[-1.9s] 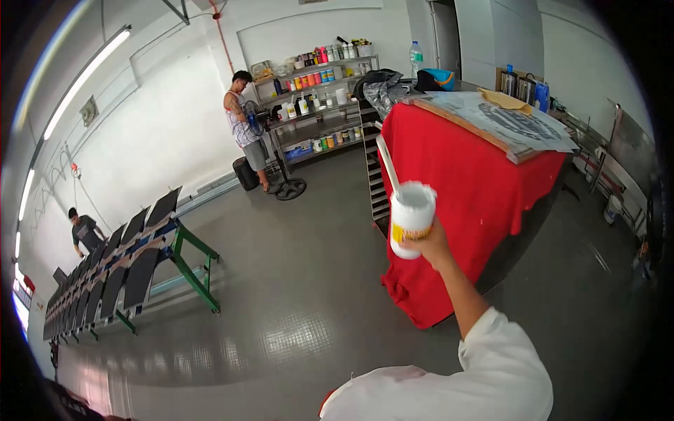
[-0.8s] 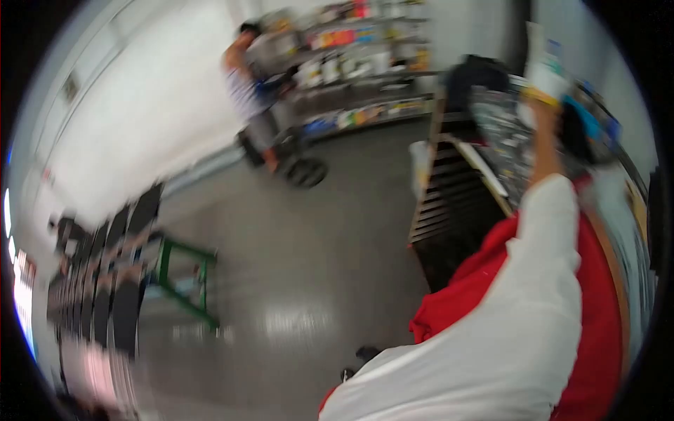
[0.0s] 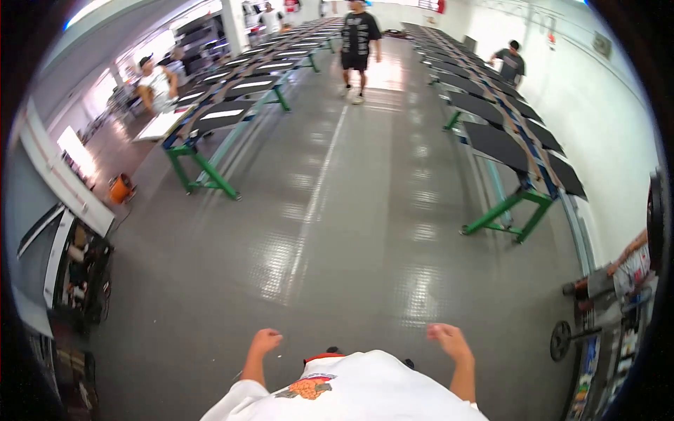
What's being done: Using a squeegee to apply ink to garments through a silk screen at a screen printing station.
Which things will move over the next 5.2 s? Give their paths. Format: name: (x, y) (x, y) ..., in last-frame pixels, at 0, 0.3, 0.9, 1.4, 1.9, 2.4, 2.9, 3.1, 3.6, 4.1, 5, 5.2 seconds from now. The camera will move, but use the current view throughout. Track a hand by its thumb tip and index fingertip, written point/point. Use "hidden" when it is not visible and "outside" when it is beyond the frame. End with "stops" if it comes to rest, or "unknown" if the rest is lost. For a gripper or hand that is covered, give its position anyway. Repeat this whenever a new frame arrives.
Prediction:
left hand: (280, 336)/(277, 335) (206, 351)/(205, 349) (194, 347)/(195, 348) (166, 312)/(167, 315) (137, 272)/(138, 274) (112, 241)/(113, 242) (110, 195)/(111, 195) (118, 186)/(120, 187) (142, 150)/(143, 151) (161, 123)/(164, 123) (182, 121)/(190, 116) (181, 119)/(187, 117)
right hand: (435, 327)/(430, 326) (418, 314)/(420, 320) (242, 217)/(246, 218) (233, 228)/(239, 230) (194, 213)/(197, 214) (139, 182)/(140, 185) (132, 153)/(132, 155) (142, 139)/(143, 140) (160, 138)/(160, 139) (157, 140)/(157, 141) stops

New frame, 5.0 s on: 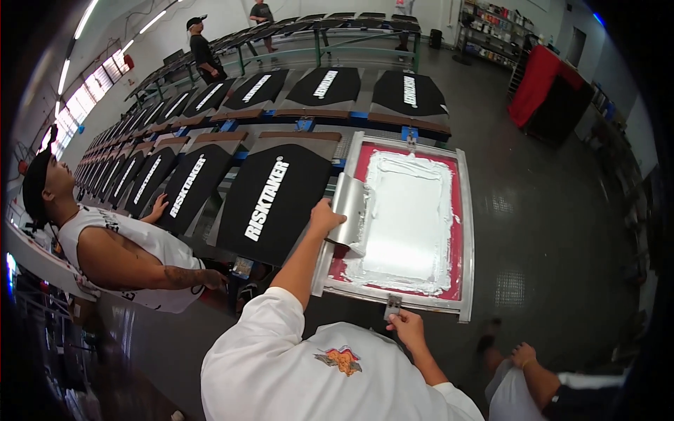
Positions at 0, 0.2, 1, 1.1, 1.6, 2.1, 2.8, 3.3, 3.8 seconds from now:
aluminum-handled squeegee: (350, 213) (351, 205) (413, 142) (413, 148) (407, 174) (405, 283) (413, 160) (416, 148) (413, 197)
left hand: (343, 219)/(330, 204) (347, 213)/(338, 201) (394, 147)/(402, 135) (394, 148)/(404, 140) (384, 170)/(397, 167) (379, 283)/(394, 273) (394, 165)/(405, 160) (394, 148)/(406, 144) (390, 192)/(403, 192)
right hand: (391, 316)/(389, 315) (384, 311)/(385, 317) (382, 326)/(386, 329) (383, 327)/(386, 328) (383, 324)/(387, 325) (381, 313)/(382, 316) (380, 326)/(382, 326) stops

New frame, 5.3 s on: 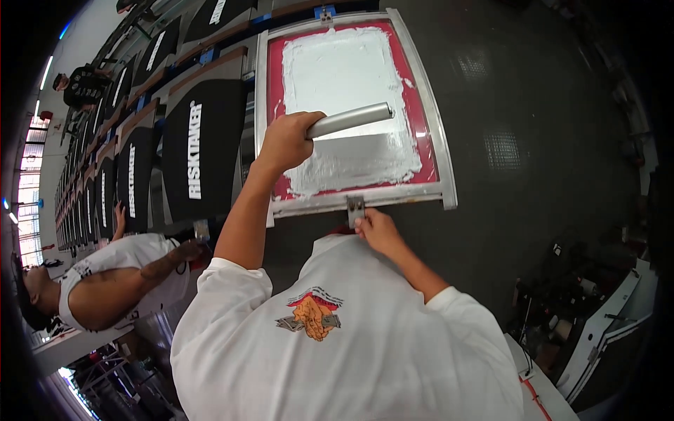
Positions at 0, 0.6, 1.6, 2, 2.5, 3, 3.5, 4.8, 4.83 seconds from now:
aluminum-handled squeegee: (339, 124) (356, 180) (352, 179) (341, 64) (355, 188) (334, 37) (326, 9) (345, 141) (346, 153)
left hand: (306, 137)/(325, 120) (322, 182)/(340, 169) (303, 169)/(309, 161) (307, 77)/(310, 67) (313, 193)/(318, 183) (304, 48)/(304, 42) (318, 20)/(319, 7) (328, 131)/(335, 126) (332, 150)/(338, 143)
right hand: (357, 219)/(359, 222) (375, 193)/(379, 171) (395, 162)/(386, 156) (378, 61)/(372, 59) (398, 177)/(389, 173) (367, 38)/(362, 31) (382, 223)/(381, 231) (351, 221)/(354, 223) (351, 219)/(354, 222)

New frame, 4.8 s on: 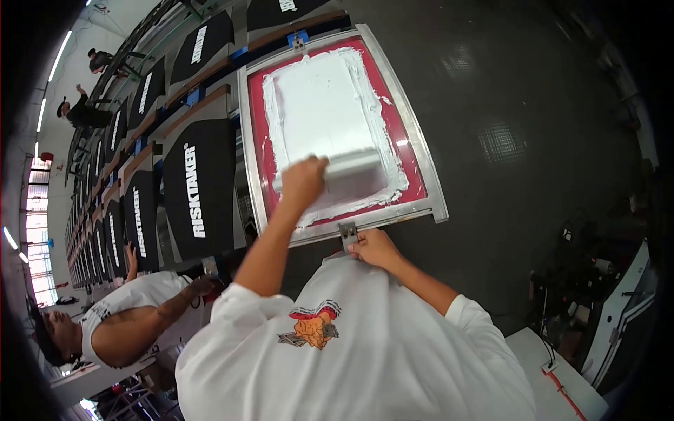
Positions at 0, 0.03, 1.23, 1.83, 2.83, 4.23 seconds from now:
aluminum-handled squeegee: (331, 171) (333, 184) (303, 95) (307, 97) (261, 151) (267, 173)
left hand: (313, 164)/(319, 157) (319, 182)/(324, 174) (290, 99)/(298, 86) (294, 106)/(304, 98) (266, 161)/(252, 159) (270, 184)/(256, 177)
right hand: (348, 247)/(352, 248) (348, 246)/(351, 247) (355, 262)/(358, 260) (354, 258)/(358, 256) (349, 249)/(360, 248) (345, 252)/(353, 247)

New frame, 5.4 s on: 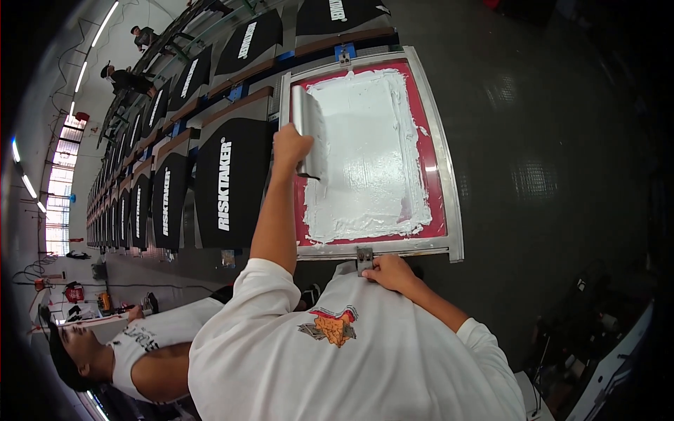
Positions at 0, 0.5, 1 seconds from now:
aluminum-handled squeegee: (305, 133) (310, 112) (341, 74)
left hand: (305, 138)/(296, 134) (311, 118)/(303, 115) (321, 82)/(329, 67)

